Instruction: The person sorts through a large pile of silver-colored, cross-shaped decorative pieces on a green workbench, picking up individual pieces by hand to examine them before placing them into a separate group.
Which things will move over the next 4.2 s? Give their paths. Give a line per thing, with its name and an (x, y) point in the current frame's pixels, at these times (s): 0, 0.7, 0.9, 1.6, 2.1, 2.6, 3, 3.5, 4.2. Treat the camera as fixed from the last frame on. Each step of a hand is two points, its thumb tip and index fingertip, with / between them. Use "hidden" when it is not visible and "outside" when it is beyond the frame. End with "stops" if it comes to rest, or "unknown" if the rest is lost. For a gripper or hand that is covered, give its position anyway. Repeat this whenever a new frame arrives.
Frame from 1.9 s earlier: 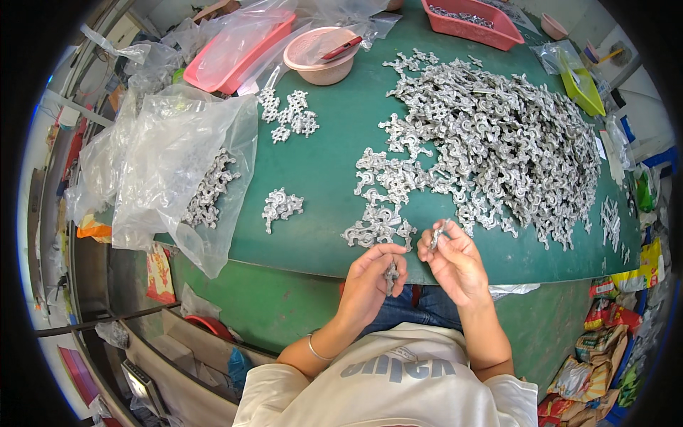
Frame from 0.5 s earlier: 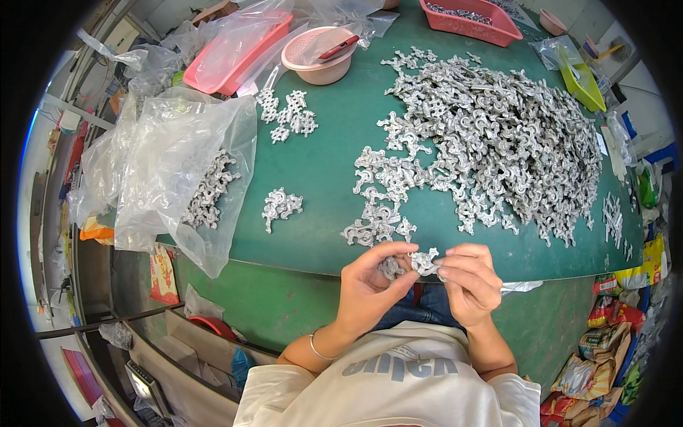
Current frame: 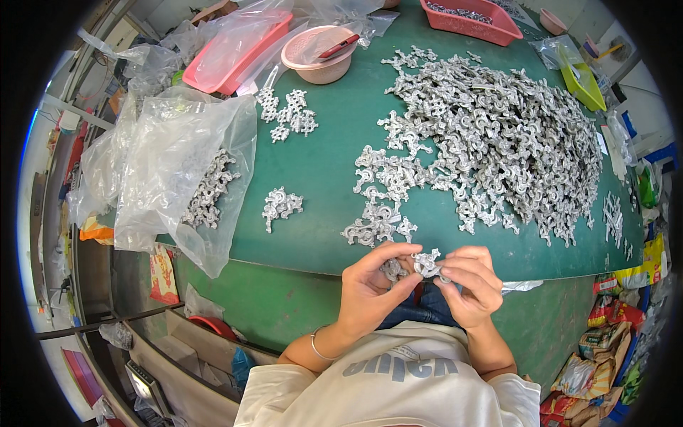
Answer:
silver cross-shaped piece: (427, 264) (430, 265) (428, 264) (426, 265) (336, 218) (407, 238) (448, 268) (431, 261) (291, 215)
gray metal decorative piece: (393, 270) (390, 266) (389, 263) hidden hidden (366, 242) (399, 264) (385, 256) hidden
left hand: (418, 279)/(419, 246) (413, 262)/(419, 255) (409, 257)/(417, 256) (408, 255)/(415, 255) (322, 206)/(328, 208) (387, 222)/(393, 229) (430, 252)/(438, 260) (417, 240)/(422, 257) (306, 200)/(302, 195)
right hand: (434, 277)/(443, 269) (452, 269)/(448, 263) (450, 271)/(446, 265) (452, 275)/(445, 269) (429, 249)/(425, 235) (422, 253)/(416, 244) (462, 286)/(452, 277) (446, 280)/(437, 272) (429, 192)/(433, 187)

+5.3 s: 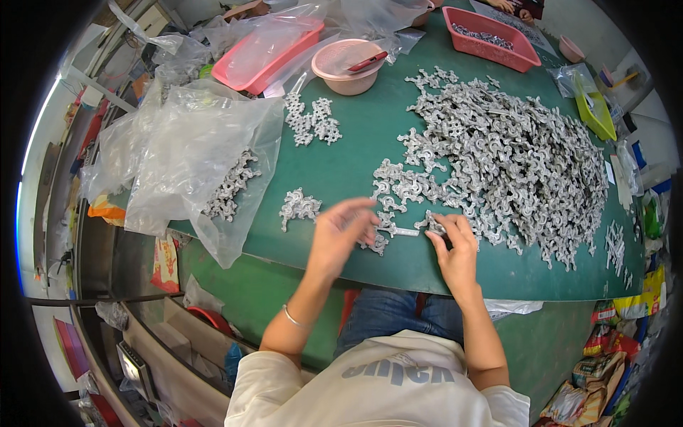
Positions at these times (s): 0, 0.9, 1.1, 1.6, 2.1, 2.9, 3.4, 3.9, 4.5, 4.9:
gray metal decorative piece: hidden (396, 266) (394, 270) (390, 273) hidden hidden hidden hidden (399, 276) (397, 284)
silver cross-shaped piece: (432, 223) (430, 259) (433, 263) (431, 272) (430, 277) (466, 290) (449, 280) (293, 193) hidden hidden
silver cross-shaped piece: hidden (440, 236) (440, 236) (440, 236) (440, 236) (440, 236) (440, 236) (440, 237) (441, 268) (444, 277)
left hand: (370, 214)/(373, 202) (422, 272)/(423, 248) (420, 272)/(422, 253) (415, 267)/(421, 268) (412, 262)/(418, 273) (464, 261)/(459, 284) (446, 253)/(450, 266) (303, 187)/(296, 187) (427, 277)/(433, 256) (427, 285)/(434, 266)
right hand: (432, 235)/(438, 219) (447, 260)/(443, 248) (448, 271)/(444, 253) (451, 272)/(443, 280) (453, 280)/(443, 292) (467, 316)/(466, 315) (459, 299)/(454, 299) (440, 249)/(449, 230) (436, 283)/(443, 249) (446, 292)/(452, 258)

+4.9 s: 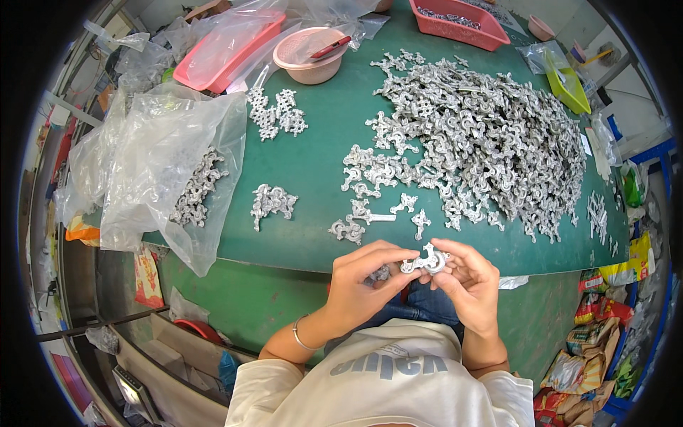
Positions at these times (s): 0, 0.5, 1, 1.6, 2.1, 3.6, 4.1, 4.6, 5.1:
gray metal decorative piece: (379, 273) (383, 290) (388, 302) hidden hidden (398, 309) (385, 274) (395, 277) (403, 296)
silver cross-shaped piece: (428, 262) (432, 271) (437, 277) (449, 284) (449, 288) (432, 277) (399, 265) (411, 266) (427, 281)
silver cross-shaped piece: (420, 222) (420, 222) (420, 222) (420, 222) (420, 222) (420, 222) (419, 219) (439, 234) (462, 262)
left hand: (411, 272)/(416, 251) (416, 282)/(419, 262) (418, 292)/(424, 270) (423, 302)/(432, 290) (418, 305)/(431, 289) (419, 278)/(429, 275) (410, 273)/(413, 255) (419, 280)/(421, 239) (430, 299)/(430, 240)
right hand: (432, 276)/(434, 241) (445, 271)/(434, 255) (454, 281)/(442, 257) (467, 282)/(442, 262) (466, 290)/(441, 265) (442, 267)/(433, 260) (419, 232)/(430, 216) (433, 246)/(439, 226) (454, 271)/(456, 247)

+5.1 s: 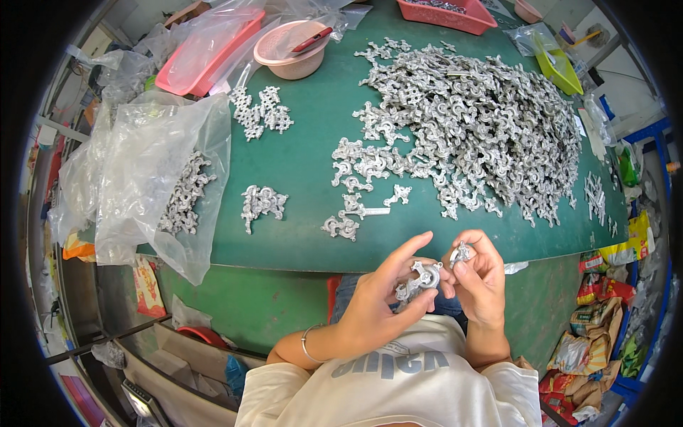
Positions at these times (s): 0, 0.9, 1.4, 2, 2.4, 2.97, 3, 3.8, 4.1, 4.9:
gray metal decorative piece: (402, 292) (432, 307) (437, 310) (435, 308) (434, 305) (431, 301) (429, 299) (410, 266) (403, 255) (393, 254)
silver cross-shaped piece: (426, 276) (459, 296) (464, 296) (462, 294) (460, 292) (457, 288) (455, 287) (394, 216) stops
silver cross-shaped piece: (462, 254) (481, 266) (482, 266) (479, 263) (481, 262) (477, 260) (475, 258) (441, 224) (440, 251) (435, 261)
left hand: (430, 294)/(427, 233) (454, 332)/(468, 260) (457, 335)/(465, 256) (455, 333)/(457, 248) (454, 327)/(455, 247) (453, 320)/(452, 246) (452, 317)/(451, 245) (398, 234)/(398, 206) (429, 264)/(441, 232) (420, 251)/(427, 244)
right hand: (454, 264)/(455, 238) (469, 267)/(462, 267) (471, 267)/(460, 269) (468, 264)/(463, 274) (472, 265)/(460, 269) (470, 264)/(459, 267) (468, 262)/(457, 266) (440, 233)/(436, 216) (438, 267)/(438, 236) (462, 257)/(451, 263)

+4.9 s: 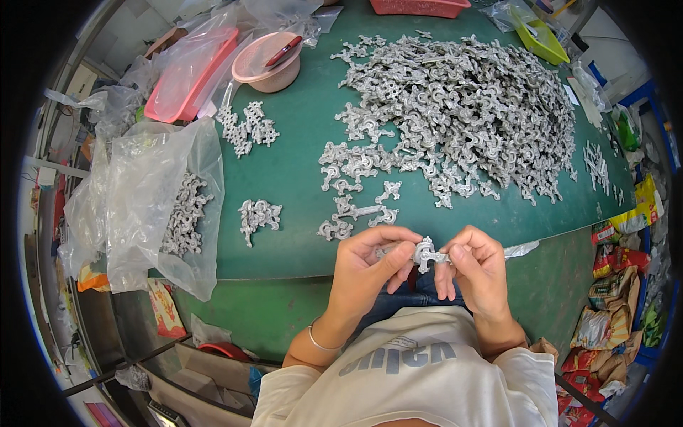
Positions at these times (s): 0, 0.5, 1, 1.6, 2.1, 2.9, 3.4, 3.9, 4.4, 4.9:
gray metal decorative piece: (382, 252) (381, 251) hidden hidden (345, 246) (362, 270) (373, 278) (383, 286) (394, 293) hidden
silver cross-shaped piece: (425, 254) (424, 254) (372, 244) (260, 234) hidden hidden hidden hidden hidden hidden
silver cross-shaped piece: (390, 191) (390, 191) (390, 191) (390, 191) (393, 198) (406, 247) (408, 255) (412, 259) (420, 266) (420, 263)
left hand: (409, 246)/(416, 238) (405, 244)/(414, 234) (369, 242)/(370, 226) (269, 223)/(254, 210) (363, 234)/(356, 210) (391, 263)/(387, 237) (389, 261)/(402, 235) (399, 275)/(409, 243) (418, 288)/(416, 249) (418, 282)/(414, 248)
right hand: (454, 247)/(443, 254) (453, 247)/(444, 256) (416, 243)/(405, 242) (408, 200)/(403, 186) (408, 199)/(411, 191) (421, 249)/(418, 233) (423, 244)/(420, 241) (425, 244)/(419, 241) (426, 246)/(417, 242) (433, 260)/(429, 251)

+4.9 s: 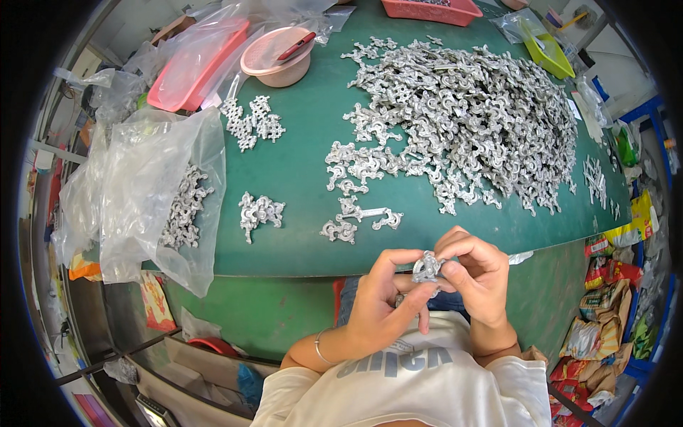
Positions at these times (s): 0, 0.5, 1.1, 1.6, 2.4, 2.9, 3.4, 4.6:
silver cross-shaped piece: (427, 268) (433, 278) (436, 283) (432, 276) (453, 279) (454, 281) (455, 279) (244, 208)
left hand: (425, 286)/(421, 253) (431, 294)/(434, 256) (437, 297)/(436, 261) (436, 292)/(428, 258) (453, 307)/(456, 258) (456, 306)/(461, 258) (457, 306)/(458, 257) (245, 204)/(248, 195)
right hand: (440, 265)/(437, 257) (447, 265)/(443, 269) (449, 267)/(447, 277) (454, 281)/(452, 267) (470, 294)/(476, 268) (472, 290)/(476, 267) (472, 288)/(475, 267) (387, 210)/(385, 194)

